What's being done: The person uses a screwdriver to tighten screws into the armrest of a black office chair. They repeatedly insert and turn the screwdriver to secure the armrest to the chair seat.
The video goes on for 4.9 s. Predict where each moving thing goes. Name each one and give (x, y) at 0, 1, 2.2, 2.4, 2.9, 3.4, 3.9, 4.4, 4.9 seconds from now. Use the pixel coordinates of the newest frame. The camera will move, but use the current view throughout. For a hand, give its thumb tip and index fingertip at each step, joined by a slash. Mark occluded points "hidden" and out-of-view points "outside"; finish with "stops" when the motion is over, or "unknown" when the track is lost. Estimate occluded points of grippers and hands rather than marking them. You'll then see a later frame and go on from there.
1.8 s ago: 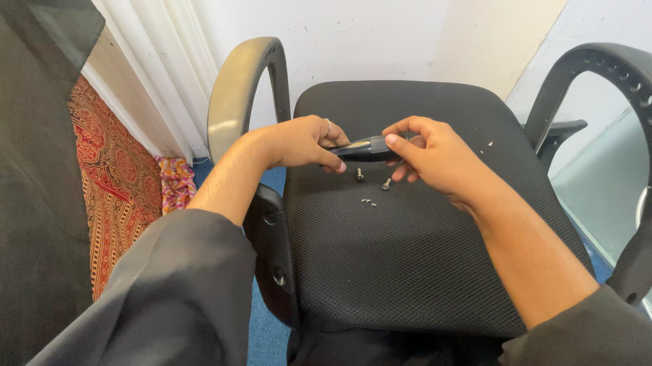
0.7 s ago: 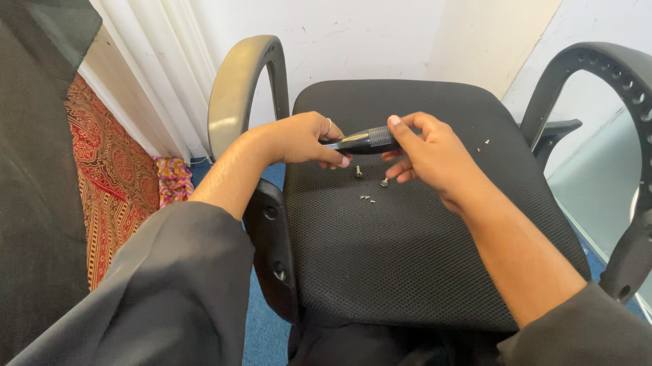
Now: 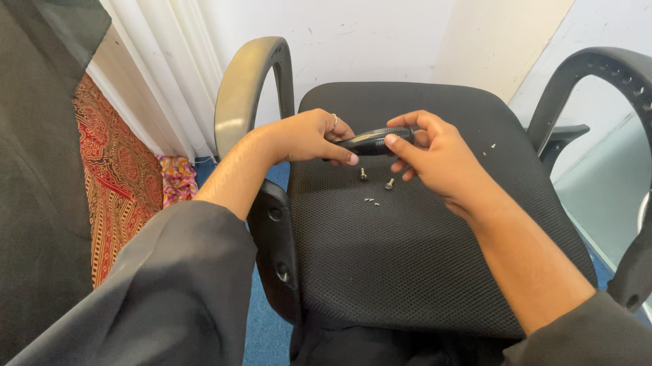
black-handled screwdriver: (368, 142) (366, 146) (366, 146) (367, 148) (368, 150) (365, 146) (361, 155) stops
right hand: (389, 139)/(389, 129) (396, 130)/(394, 140) (393, 131)/(393, 128) (391, 134)/(390, 138) (391, 129)/(388, 152) (381, 150)/(379, 133) (374, 166)/(371, 141) (378, 160)/(374, 149) (387, 139)/(383, 154)

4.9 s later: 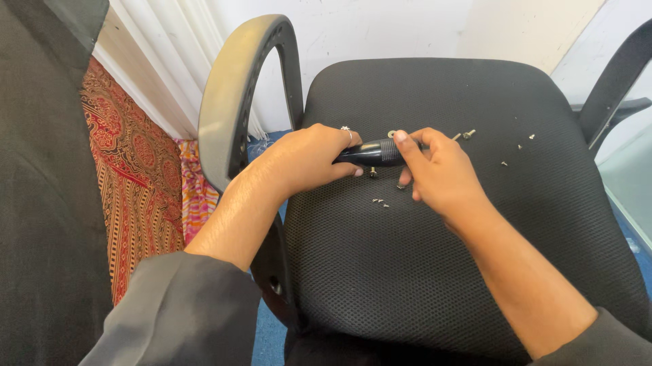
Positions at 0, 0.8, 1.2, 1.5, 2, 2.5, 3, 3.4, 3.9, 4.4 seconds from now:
black-handled screwdriver: (371, 154) (375, 143) (377, 146) (375, 150) (376, 153) (375, 149) (376, 149) (375, 143) stops
left hand: (358, 173)/(355, 156) (369, 166)/(360, 144) (358, 164)/(359, 145) (351, 170)/(357, 148) (349, 172)/(356, 150) (346, 166)/(356, 148) (352, 167)/(355, 151) (350, 163)/(359, 145) (357, 163)/(361, 140) (363, 164)/(361, 143)
right hand: (401, 134)/(397, 149) (410, 128)/(403, 132) (416, 126)/(406, 133) (410, 148)/(404, 139) (415, 150)/(410, 144) (410, 137)/(405, 139) (418, 133)/(411, 139) (408, 149)/(403, 123) (408, 135)/(400, 125) (406, 126)/(399, 117)

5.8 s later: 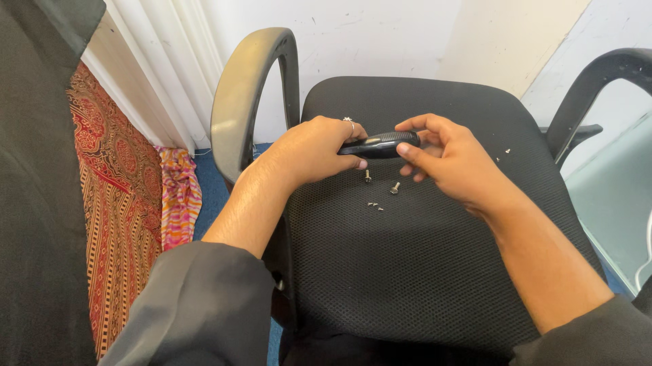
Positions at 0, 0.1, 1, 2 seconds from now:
right hand: (402, 148)/(398, 133) (400, 153)/(393, 132) (405, 132)/(404, 125) (405, 134)/(401, 132)

